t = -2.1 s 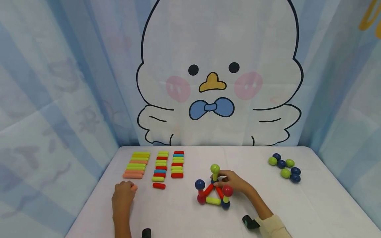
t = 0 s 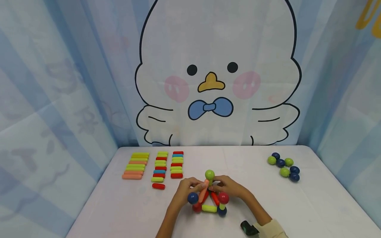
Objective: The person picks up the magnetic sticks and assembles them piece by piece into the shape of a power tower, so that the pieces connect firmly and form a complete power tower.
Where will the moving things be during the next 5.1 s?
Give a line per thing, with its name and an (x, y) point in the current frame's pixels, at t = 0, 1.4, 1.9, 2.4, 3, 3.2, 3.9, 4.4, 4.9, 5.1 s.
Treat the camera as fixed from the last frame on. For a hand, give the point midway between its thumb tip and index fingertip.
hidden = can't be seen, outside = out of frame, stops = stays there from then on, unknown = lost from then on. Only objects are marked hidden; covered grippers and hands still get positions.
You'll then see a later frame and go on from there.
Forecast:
magnetic stick and ball tower structure: (209, 198) (213, 188) (213, 183) (210, 185) (210, 186) (210, 185) (208, 191) (208, 192) (211, 187) (215, 183)
long peach magnetic stick: (204, 191) (213, 180) (216, 174) (214, 178) (214, 178) (213, 178) (211, 184) (211, 184) (215, 181) (220, 178)
long peach magnetic stick: (132, 177) (134, 177) (137, 179) (186, 174) (199, 177) (203, 177) (200, 184) (200, 185) (205, 178) (210, 174)
left hand: (207, 183) (136, 183) (140, 179) (187, 173) (200, 179) (202, 180) (202, 172) (198, 170) (153, 172) (139, 173)
right hand: (209, 185) (220, 182) (222, 182) (218, 189) (217, 190) (217, 190) (215, 193) (215, 193) (219, 192) (222, 188)

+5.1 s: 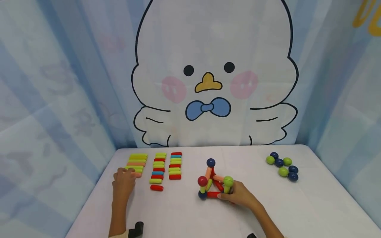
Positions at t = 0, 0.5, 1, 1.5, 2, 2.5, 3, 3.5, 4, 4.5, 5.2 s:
magnetic stick and ball tower structure: (214, 184) (217, 181) (215, 179) (209, 183) (209, 183) (209, 182) (208, 183) (209, 181) (212, 178) (212, 177) (206, 184)
long peach magnetic stick: (218, 178) (222, 177) (220, 177) (217, 183) (216, 183) (217, 183) (217, 183) (216, 180) (218, 175) (217, 174) (211, 180)
long peach magnetic stick: (133, 175) (133, 175) (132, 178) (179, 178) (200, 188) (202, 186) (203, 185) (204, 184) (210, 183) (211, 181) (207, 189)
short red magnetic stick: (157, 188) (157, 188) (157, 188) (157, 188) (157, 188) (157, 188) (157, 188) (157, 188) (158, 187) (166, 183) (189, 172)
left hand: (137, 174) (133, 175) (134, 178) (181, 175) (202, 184) (205, 181) (205, 181) (203, 181) (164, 184) (170, 184) (190, 169)

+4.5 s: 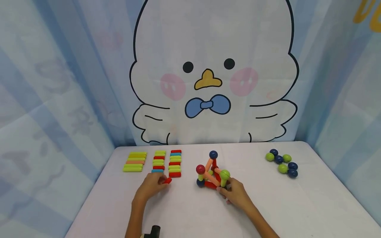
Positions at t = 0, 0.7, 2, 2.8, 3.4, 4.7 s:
magnetic stick and ball tower structure: (212, 175) (206, 182) (204, 185) stops
long peach magnetic stick: (217, 171) (211, 178) (209, 179) (209, 180) (209, 181) hidden
long peach magnetic stick: (208, 166) (201, 173) hidden hidden hidden hidden
long peach magnetic stick: (211, 179) (207, 187) (207, 191) stops
short red magnetic stick: (167, 181) (190, 170) (198, 175) (198, 175) (198, 175) (199, 171)
short lime green magnetic stick: (156, 179) (156, 179) (156, 179) (158, 181) (191, 174) (208, 184)
left hand: (171, 183) (190, 167) (194, 171) (161, 182) (191, 171) (209, 184)
right hand: (220, 186) (216, 190) (215, 192) (214, 192) (213, 190) (211, 189)

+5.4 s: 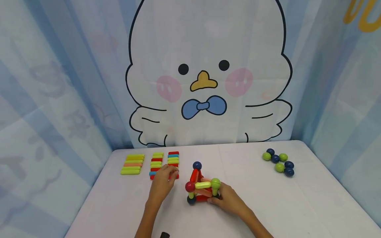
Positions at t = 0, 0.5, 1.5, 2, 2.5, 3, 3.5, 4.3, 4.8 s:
magnetic stick and ball tower structure: (201, 186) (201, 193) (203, 203) (203, 203) (203, 203) (204, 204) (203, 205) (209, 192) (209, 187)
long peach magnetic stick: (205, 180) (204, 185) (202, 192) (202, 192) (202, 193) (203, 195) (203, 197) hidden hidden
long peach magnetic stick: (204, 193) (205, 198) hidden hidden hidden hidden hidden (214, 198) (211, 195)
short red magnetic stick: (194, 176) (192, 185) (198, 202) (199, 202) (199, 203) (200, 202) (198, 203) (201, 186) (203, 178)
short lime green magnetic stick: (203, 185) (205, 191) (211, 195) (212, 196) (212, 196) (212, 196) (212, 201) (213, 192) (211, 187)
short red magnetic stick: (174, 177) (174, 177) (190, 176) (193, 182) (200, 187) (203, 187) (202, 190) (211, 179) (215, 176)
short red magnetic stick: (153, 177) (153, 177) (153, 177) (153, 177) (153, 177) (153, 177) (153, 177) (157, 182) (175, 174)
left hand: (180, 172) (171, 178) (191, 175) (193, 180) (201, 185) (205, 184) (187, 172) (161, 182) (178, 174)

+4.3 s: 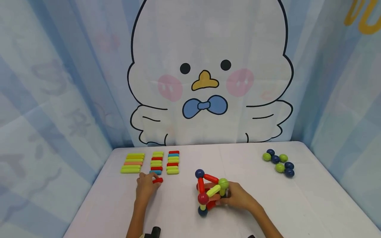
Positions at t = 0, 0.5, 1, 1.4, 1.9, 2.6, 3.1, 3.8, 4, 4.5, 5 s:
magnetic stick and ball tower structure: (209, 192) (210, 187) (210, 187) (209, 186) (209, 186) (209, 186) (211, 183) (211, 183) (211, 183) (211, 183) (213, 180)
long peach magnetic stick: (214, 198) (211, 194) (211, 194) (210, 194) (210, 194) (210, 194) (211, 191) (212, 190) (212, 190) (212, 191) (213, 188)
short red magnetic stick: (201, 186) (203, 178) (204, 178) (202, 177) (202, 177) (202, 177) (204, 174) (204, 174) (205, 174) (205, 174) (207, 171)
short lime green magnetic stick: (213, 191) (211, 187) (212, 187) (210, 187) (210, 187) (210, 187) (212, 184) (212, 183) (212, 183) (212, 184) (213, 181)
short red magnetic stick: (211, 178) (215, 176) (215, 176) (214, 176) (214, 176) (214, 176) (217, 174) (217, 173) stops
short red magnetic stick: (158, 180) (176, 173) (204, 159) (207, 158) (207, 159) (206, 159) (209, 157) (209, 156) (209, 157) (209, 156) (213, 154)
short lime green magnetic stick: (173, 172) (173, 172) (173, 172) (173, 172) (173, 172) (174, 172) (178, 175) (190, 169) (195, 173) (198, 176) (200, 171)
left hand: (161, 181) (178, 174) (204, 158) (208, 158) (198, 157) (176, 174) (180, 178) (193, 171) (197, 174) (200, 175) (171, 167)

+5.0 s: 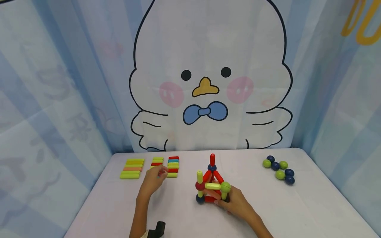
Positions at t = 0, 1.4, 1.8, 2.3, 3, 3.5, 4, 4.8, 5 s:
short lime green magnetic stick: (213, 186) hidden (201, 183) stops
short lime green magnetic stick: (200, 177) (196, 164) stops
lime green magnetic ball: (280, 175) hidden hidden hidden (279, 175) (266, 176) (242, 162) (221, 153) (220, 154)
left hand: (171, 172) (206, 178) (212, 179) (212, 180) (189, 172) (197, 170) stops
right hand: (217, 194) (214, 190) (214, 189) (225, 186) (277, 173) (264, 174) (241, 161) (222, 153) (220, 153)

